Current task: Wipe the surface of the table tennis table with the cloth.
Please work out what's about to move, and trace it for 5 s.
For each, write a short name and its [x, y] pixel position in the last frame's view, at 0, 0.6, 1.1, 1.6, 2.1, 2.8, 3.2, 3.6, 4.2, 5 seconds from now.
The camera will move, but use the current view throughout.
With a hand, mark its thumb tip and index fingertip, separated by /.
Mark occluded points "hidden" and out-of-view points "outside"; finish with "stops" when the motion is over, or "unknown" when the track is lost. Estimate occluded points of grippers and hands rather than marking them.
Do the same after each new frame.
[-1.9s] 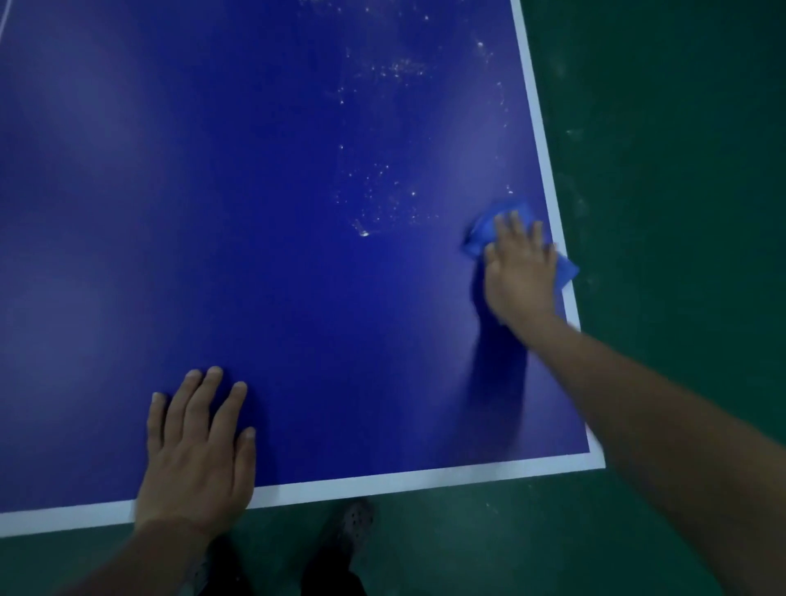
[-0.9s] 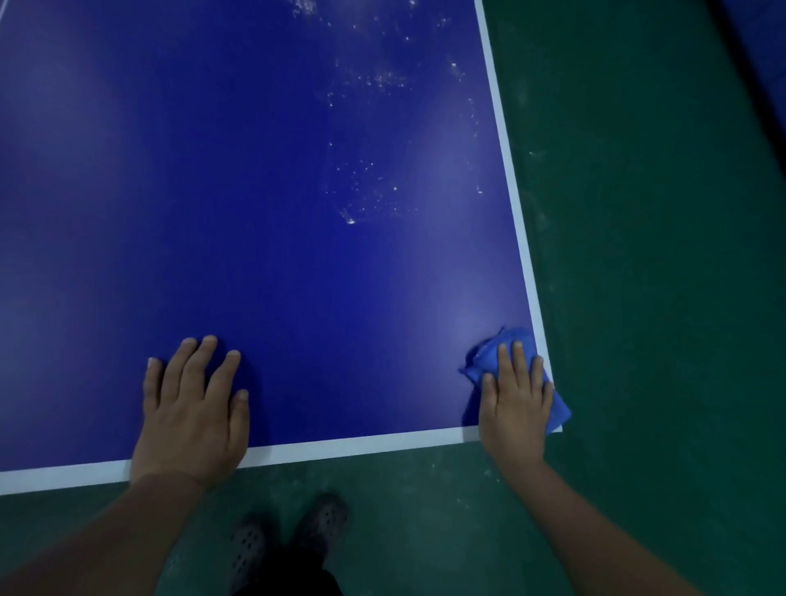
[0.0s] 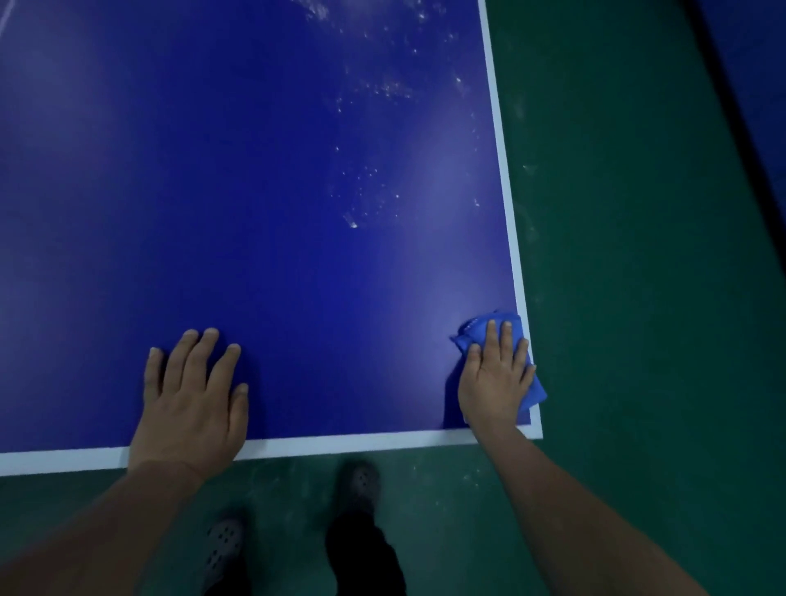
blue cloth: [499, 359] [492, 249] [279, 238] [458, 181] [488, 167] [460, 236] [492, 196] [465, 240] [474, 220] [462, 207]
left hand: [239, 385]/[224, 350] [305, 356]/[250, 341] [319, 360]/[274, 342] [322, 357]/[273, 342] [323, 355]/[273, 343] [323, 357]/[274, 340] [327, 353]/[275, 337] [376, 310]/[327, 308] stops
right hand: [476, 349]/[493, 326] [469, 251]/[472, 230] [254, 256]/[243, 222] [439, 184]/[444, 162] [469, 169]/[470, 147] [445, 251]/[434, 225] [476, 206]/[469, 184] [458, 262]/[433, 242] [469, 243]/[447, 224] [457, 232]/[435, 213]

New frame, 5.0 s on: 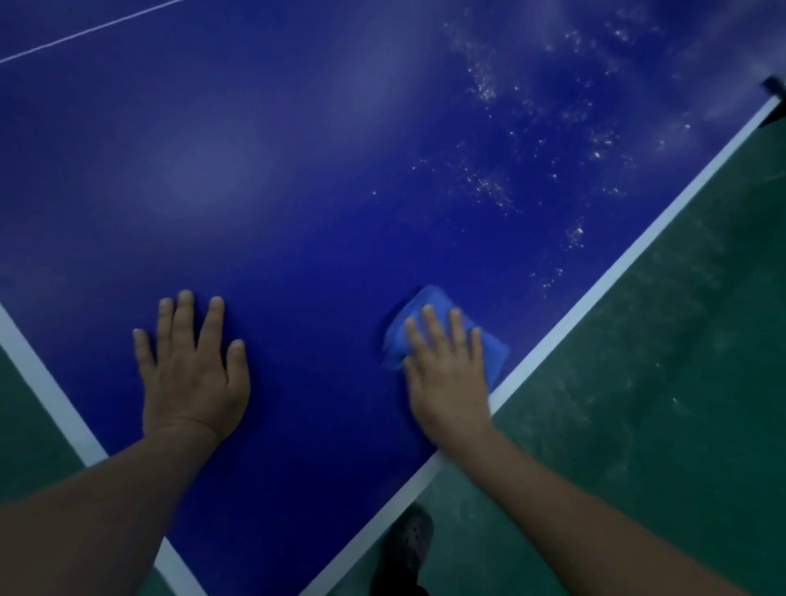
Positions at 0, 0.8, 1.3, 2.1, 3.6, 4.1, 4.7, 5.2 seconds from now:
blue cloth: [442, 340] [300, 204] [548, 259] [434, 312] [398, 174] [465, 182] [540, 227] [617, 207]
left hand: [234, 340]/[207, 300] [233, 340]/[210, 303] [233, 340]/[208, 300] [233, 341]/[206, 302] [341, 291]/[303, 264] stops
right hand: [410, 358]/[413, 322] [265, 207]/[272, 176] [526, 242]/[549, 228] [408, 325]/[410, 292] [370, 176]/[373, 149] [439, 176]/[451, 152] [518, 232]/[523, 208] [593, 203]/[601, 183]

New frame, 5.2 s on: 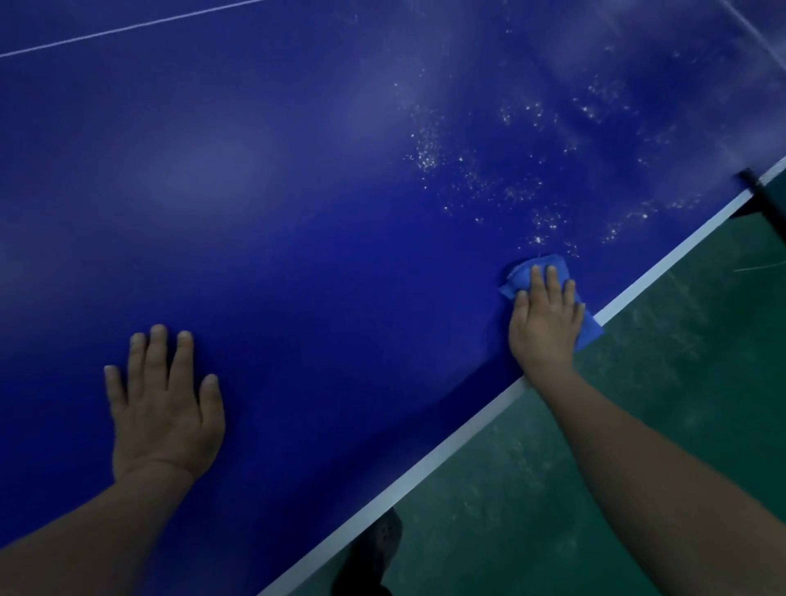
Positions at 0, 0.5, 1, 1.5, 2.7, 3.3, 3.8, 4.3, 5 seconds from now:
blue cloth: [550, 301] [447, 286] [426, 230] [396, 158] [315, 21] [367, 14] [271, 26] [311, 27] [413, 53]
left hand: [208, 375]/[177, 335] [208, 376]/[185, 335] [216, 381]/[188, 344] [299, 192]/[252, 175] [297, 206]/[257, 191] stops
right hand: [525, 294]/[539, 271] [423, 303]/[414, 272] [407, 254]/[391, 225] [385, 185]/[363, 162] [301, 32]/[288, 10] [346, 15]/outside [249, 30]/[239, 6] [295, 39]/[283, 15] [405, 81]/[386, 63]

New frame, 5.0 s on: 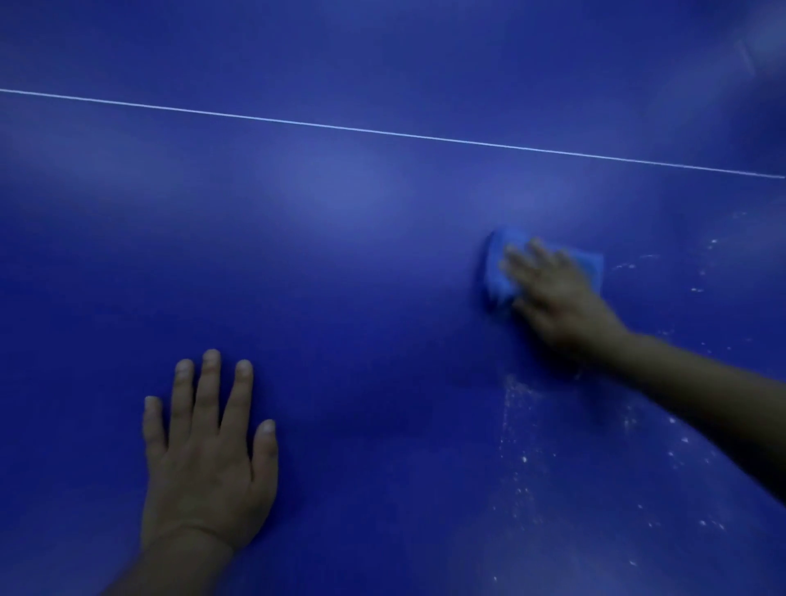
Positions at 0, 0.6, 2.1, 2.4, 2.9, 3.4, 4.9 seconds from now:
blue cloth: [540, 273] [541, 341] [544, 354] [548, 587] outside outside outside
left hand: [262, 419]/[233, 365] [261, 418]/[231, 363] [264, 418]/[234, 359] [266, 413]/[233, 356] outside outside outside
right hand: [510, 299]/[500, 261] [510, 366]/[491, 329] [507, 366]/[504, 319] outside/[487, 564] outside outside outside

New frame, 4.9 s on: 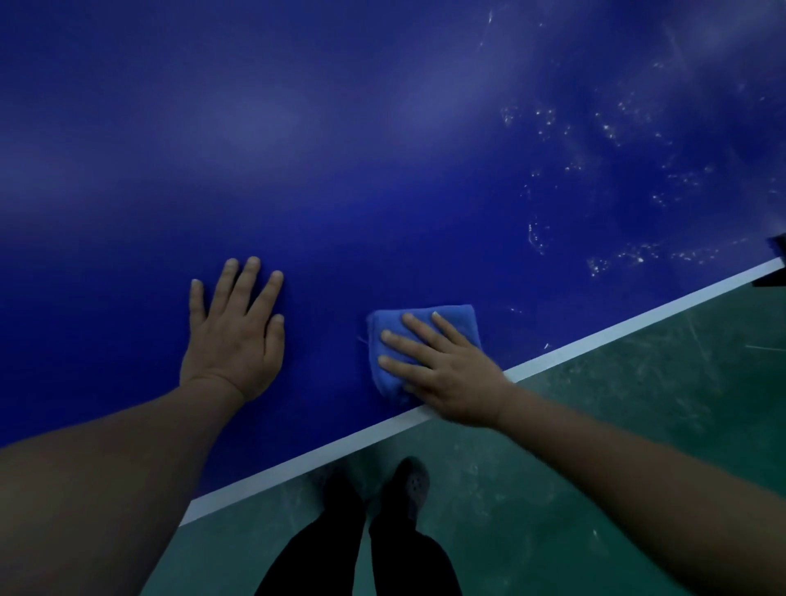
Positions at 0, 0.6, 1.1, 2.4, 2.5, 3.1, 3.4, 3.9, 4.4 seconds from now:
blue cloth: [422, 350] [512, 315] [526, 310] [457, 291] [422, 310] [382, 364] [390, 273] [383, 305] [414, 334]
left hand: [276, 314]/[270, 272] [275, 315]/[269, 274] [276, 316]/[270, 274] [275, 314]/[268, 274] [275, 314]/[268, 274] [274, 314]/[269, 274] [275, 314]/[270, 274] [276, 315]/[270, 274] [206, 385]/[199, 340]
right hand: [408, 380]/[383, 351] [482, 331]/[477, 298] [493, 316]/[501, 290] [427, 311]/[419, 279] [395, 336]/[380, 302] [381, 399]/[344, 380] [364, 302]/[343, 273] [363, 334]/[342, 303] [387, 348]/[381, 322]

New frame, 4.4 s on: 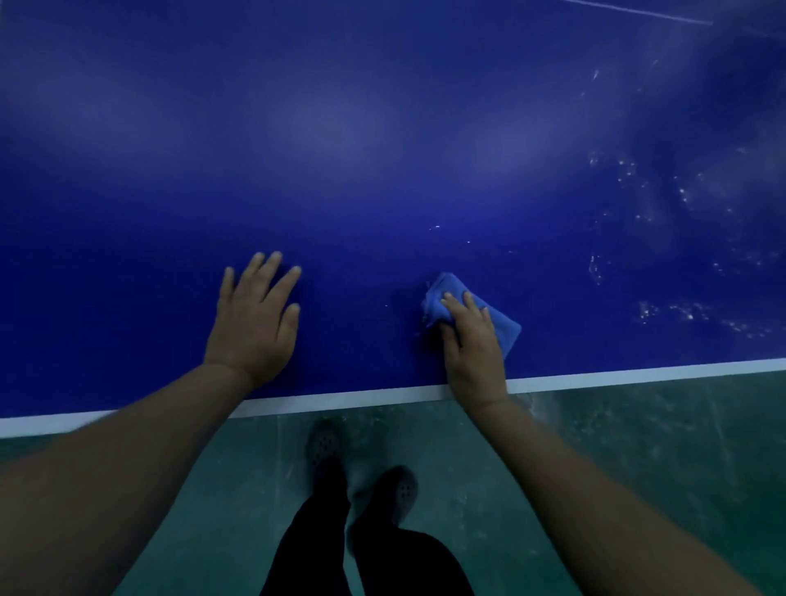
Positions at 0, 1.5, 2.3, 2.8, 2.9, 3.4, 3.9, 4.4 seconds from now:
blue cloth: [470, 317] [631, 371] [495, 318] [525, 287] [518, 274] [440, 210] [427, 244] [539, 322]
left hand: [292, 303]/[290, 269] [270, 344]/[263, 304] stops
right hand: [444, 322]/[442, 300] [606, 403]/[628, 367] [541, 288]/[558, 278] [516, 284]/[522, 261] [505, 267]/[507, 248] [416, 205]/[414, 178] [407, 255]/[393, 227] [517, 306]/[527, 285]

